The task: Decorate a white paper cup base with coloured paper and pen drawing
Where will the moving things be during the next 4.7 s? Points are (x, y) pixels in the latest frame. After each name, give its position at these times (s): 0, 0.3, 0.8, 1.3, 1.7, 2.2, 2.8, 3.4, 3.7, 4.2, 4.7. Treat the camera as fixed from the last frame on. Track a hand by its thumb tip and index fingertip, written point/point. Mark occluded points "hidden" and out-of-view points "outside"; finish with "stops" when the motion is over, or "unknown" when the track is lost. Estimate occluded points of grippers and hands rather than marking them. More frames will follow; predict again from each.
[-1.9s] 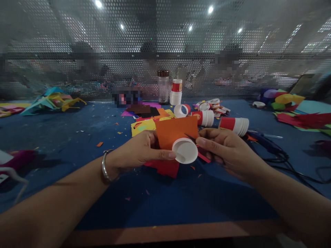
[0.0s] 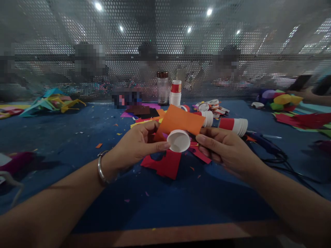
white paper cup base: (178, 141) (178, 140) (179, 138) (181, 142) (183, 147) (183, 147) (180, 146) (180, 145) (179, 144) (177, 141) (180, 146)
orange paper sheet: (179, 123) (178, 122) (178, 120) (181, 123) (182, 125) (183, 125) (182, 126) (183, 125) (184, 124) (182, 123) (182, 129)
left hand: (175, 146)/(173, 133) (177, 146)/(171, 134) (174, 143)/(167, 136) (179, 147)/(173, 138) (180, 151)/(174, 142) (177, 150)/(174, 139) (174, 150)/(173, 138) (175, 149)/(174, 137) (174, 146)/(173, 137) (174, 143)/(170, 136) (176, 147)/(165, 147)

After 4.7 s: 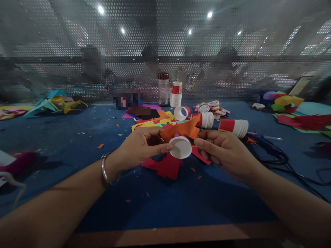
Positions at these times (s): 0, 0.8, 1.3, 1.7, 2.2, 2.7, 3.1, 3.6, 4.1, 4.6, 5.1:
left hand: (176, 148)/(166, 147) (176, 154)/(172, 135) (173, 150)/(167, 129) (174, 150)/(173, 126) (172, 146)/(172, 122) (174, 147)/(172, 122) (175, 148)/(172, 122) (173, 142)/(167, 117) (175, 143)/(168, 116) (175, 145)/(170, 116) (176, 146)/(172, 117)

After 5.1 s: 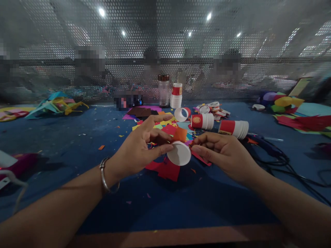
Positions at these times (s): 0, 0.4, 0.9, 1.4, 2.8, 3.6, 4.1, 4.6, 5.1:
white paper cup base: (179, 154) (178, 154) (181, 154) (179, 151) (181, 153) (180, 154) (178, 152) (176, 150) (175, 148)
left hand: (177, 148)/(173, 119) (176, 149)/(171, 120) (178, 162)/(175, 151) (175, 154)/(177, 149) (177, 155)/(179, 151) (176, 155)/(179, 148) (175, 152)/(179, 144) (173, 150)/(171, 143) (173, 146)/(170, 139)

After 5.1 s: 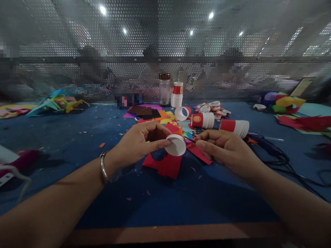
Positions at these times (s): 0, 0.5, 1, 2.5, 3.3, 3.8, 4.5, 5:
white paper cup base: (175, 145) (175, 144) (181, 151) (178, 152) (178, 152) (180, 150) (181, 150) (177, 148)
orange paper sheet: (179, 132) (187, 133) (190, 138) (191, 140) (189, 138) (183, 135) (182, 133) (182, 131)
left hand: (173, 143)/(171, 137) (174, 142)/(169, 135) (179, 148)/(176, 142) (178, 147)/(169, 118) (177, 146)/(170, 115) (178, 146)/(168, 115) (183, 152)/(177, 145) (183, 145)/(178, 140)
right hand: (193, 143)/(195, 149) (192, 141)/(196, 149) (191, 143)/(195, 151) (190, 145)/(194, 151) (191, 144)/(195, 151) (187, 147)/(190, 146) (186, 148)/(191, 148) (183, 152)/(186, 149)

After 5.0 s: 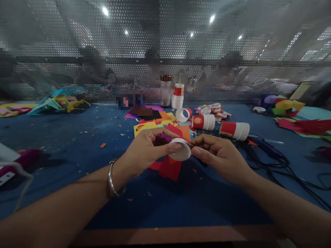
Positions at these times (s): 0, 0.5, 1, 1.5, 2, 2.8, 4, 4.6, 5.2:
left hand: (185, 146)/(181, 142) (187, 151)/(182, 147) (189, 152)/(182, 147) (188, 153)/(183, 148) (189, 153)/(181, 148) (188, 154)/(182, 148) (187, 155)/(181, 148) (186, 154)/(181, 148) (186, 155)/(181, 151)
right hand: (185, 153)/(188, 151) (187, 150)/(188, 153) (188, 152)/(193, 155) (189, 151)/(195, 157) (189, 153)/(193, 157) (190, 153)/(191, 156) (190, 154)/(192, 157) stops

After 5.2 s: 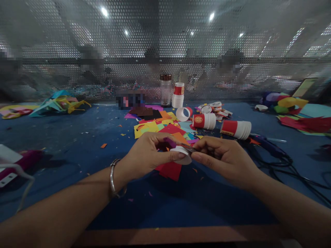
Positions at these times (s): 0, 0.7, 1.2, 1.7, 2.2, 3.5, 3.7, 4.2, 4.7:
white paper cup base: (180, 155) (180, 156) (180, 156) (177, 153) hidden (169, 171) (162, 168) (158, 162) (159, 160)
orange paper sheet: hidden hidden hidden (188, 147) (180, 146) stops
small dark scissors: (191, 149) (191, 151) (192, 150) (194, 143) (198, 142) (193, 155) (191, 156) (190, 164) (190, 164)
left hand: (186, 155)/(181, 151) (186, 156)/(182, 151) (186, 156)/(183, 152) (184, 151)/(179, 149) (171, 142)/(178, 140) (174, 182)/(176, 162) (163, 176)/(173, 161) (167, 153)/(166, 146) (167, 163)/(161, 148)
right hand: (189, 155)/(193, 159) (189, 155)/(192, 160) (190, 154)/(192, 160) (192, 148)/(193, 152) (189, 145)/(194, 149) (191, 155)/(193, 155) (192, 161)/(194, 162) (195, 170)/(200, 173) (199, 171)/(204, 173)

